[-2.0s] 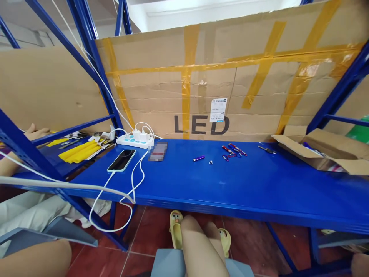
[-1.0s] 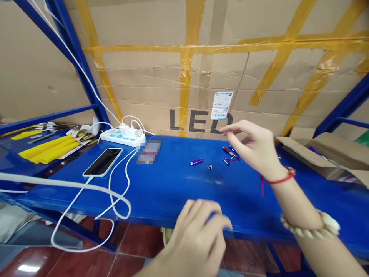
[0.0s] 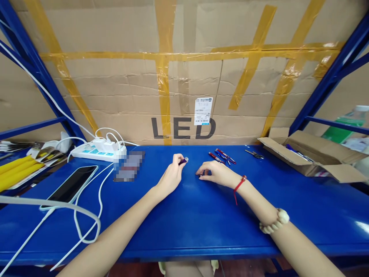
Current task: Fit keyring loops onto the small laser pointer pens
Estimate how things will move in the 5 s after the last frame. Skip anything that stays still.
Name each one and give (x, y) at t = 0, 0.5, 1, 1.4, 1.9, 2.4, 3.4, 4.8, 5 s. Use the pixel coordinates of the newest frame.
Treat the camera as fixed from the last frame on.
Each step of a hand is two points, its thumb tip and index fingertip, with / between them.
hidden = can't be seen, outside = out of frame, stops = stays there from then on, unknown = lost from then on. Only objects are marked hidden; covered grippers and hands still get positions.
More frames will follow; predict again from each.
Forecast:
purple laser pointer pen: (183, 162) (189, 167) (191, 172) (191, 175) (190, 175) (188, 171) (188, 167) stops
left hand: (184, 163)/(184, 160) (193, 169)/(192, 163) (195, 176)/(193, 171) (197, 178)/(195, 174) (195, 177)/(193, 174) (192, 173)/(190, 171) (190, 171)/(189, 169) stops
right hand: (201, 178)/(197, 175) (199, 175)/(197, 174) (194, 180)/(195, 177) (196, 178)/(197, 178) (198, 179)/(197, 176) (198, 168)/(196, 167) (196, 169)/(192, 167) (201, 178)/(201, 177) (200, 176)/(197, 173)

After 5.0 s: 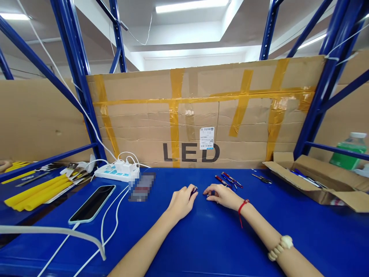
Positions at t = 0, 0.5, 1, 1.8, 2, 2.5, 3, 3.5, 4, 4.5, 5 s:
purple laser pointer pen: (194, 191) (194, 191) (195, 189) (199, 189) (201, 195) (204, 202) (201, 198) (201, 191) (194, 186) (196, 187) (198, 189)
small silver keyring loop cap: hidden hidden hidden (202, 187) (206, 194) (207, 202) (204, 198) (203, 191) (197, 185) (200, 187) (200, 188)
left hand: (196, 193)/(195, 192) (199, 194)/(196, 191) (196, 190)/(198, 190) (199, 191)/(204, 190) (201, 196)/(205, 197) (203, 202)/(208, 205) (202, 198)/(207, 199) (199, 193)/(205, 189) (193, 187)/(198, 184) (195, 189)/(199, 185) (196, 190)/(201, 187)
right hand: (208, 198)/(205, 196) (205, 198)/(206, 195) (205, 185)/(206, 186) (203, 187)/(203, 188) (204, 193)/(206, 194) (206, 201)/(208, 204) (205, 196)/(209, 207) (204, 191)/(207, 197) (203, 190)/(197, 186) (205, 188)/(200, 185) (205, 188)/(202, 188)

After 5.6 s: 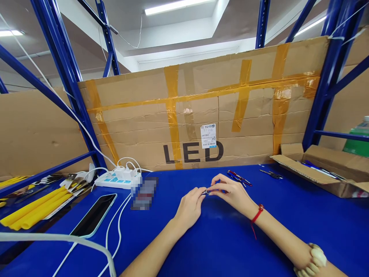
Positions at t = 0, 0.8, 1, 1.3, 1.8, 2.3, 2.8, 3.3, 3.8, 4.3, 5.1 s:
purple laser pointer pen: (204, 192) (204, 194) (204, 193) (205, 193) (205, 193) (204, 194) (205, 194) (206, 197) (204, 193) (208, 195) (207, 201)
small silver keyring loop cap: (207, 192) (207, 193) (206, 192) (207, 192) (207, 192) (207, 193) (207, 193) (209, 195) (207, 192) (211, 194) (210, 200)
left hand: (203, 195)/(208, 190) (203, 195)/(208, 191) (203, 195)/(208, 191) (204, 196)/(209, 191) (204, 196)/(209, 191) (204, 196)/(209, 191) (204, 197)/(209, 192) (206, 200)/(211, 200) (203, 197)/(208, 192) (207, 197)/(211, 195) (207, 203)/(209, 204)
right hand: (211, 191)/(208, 190) (212, 191)/(208, 191) (211, 191)/(208, 191) (211, 192)/(208, 190) (212, 192)/(208, 191) (211, 192)/(209, 192) (211, 192)/(209, 192) (210, 197)/(212, 197) (207, 194)/(210, 198) (211, 194)/(215, 195) (210, 198)/(216, 208)

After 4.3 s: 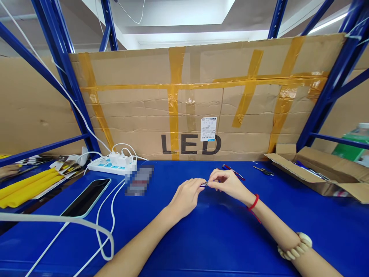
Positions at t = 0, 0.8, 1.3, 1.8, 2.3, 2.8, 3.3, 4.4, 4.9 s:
left hand: (202, 186)/(206, 185) (202, 193)/(204, 193) (202, 188)/(206, 184) (197, 185)/(202, 182) (198, 187)/(204, 185) (198, 187)/(203, 185) (200, 190)/(206, 189) (202, 194)/(203, 193) (202, 191)/(202, 191)
right hand: (207, 184)/(210, 185) (205, 188)/(210, 197) (203, 183)/(210, 194) (206, 181)/(205, 179) (205, 184)/(204, 183) (204, 184)/(204, 182) (205, 187)/(206, 186) (205, 189)/(207, 191) (203, 185)/(208, 189)

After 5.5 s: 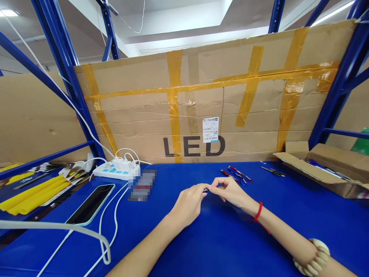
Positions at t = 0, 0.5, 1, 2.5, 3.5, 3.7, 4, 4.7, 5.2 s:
purple laser pointer pen: (205, 190) (205, 192) (208, 199) (204, 189) stops
small silver keyring loop cap: hidden hidden (212, 198) (207, 187) stops
left hand: (203, 194)/(211, 191) (205, 195)/(209, 193) (208, 202)/(209, 202) (203, 190)/(208, 190) (204, 193)/(209, 194) stops
right hand: (207, 188)/(212, 193) (207, 189)/(212, 192) (211, 197)/(215, 201) (212, 178)/(213, 191) (210, 190)/(208, 188) stops

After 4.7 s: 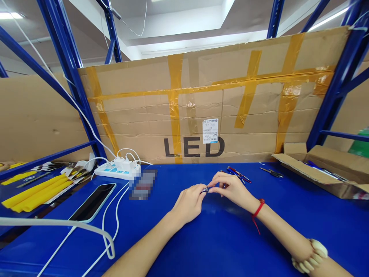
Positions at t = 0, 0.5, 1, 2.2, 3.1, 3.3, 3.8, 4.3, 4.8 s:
left hand: (204, 192)/(209, 192) (204, 192)/(208, 192) (204, 192)/(208, 192) (205, 197)/(206, 197) (204, 201)/(205, 201) (205, 200)/(210, 198) (205, 192)/(208, 195) (206, 189)/(208, 195) (205, 192)/(208, 195)
right hand: (209, 190)/(209, 188) (210, 190)/(209, 188) (209, 189)/(208, 188) (208, 190)/(211, 195) (205, 193)/(213, 206) (206, 192)/(212, 205) (209, 189)/(214, 196) (210, 186)/(205, 185) (210, 189)/(207, 188)

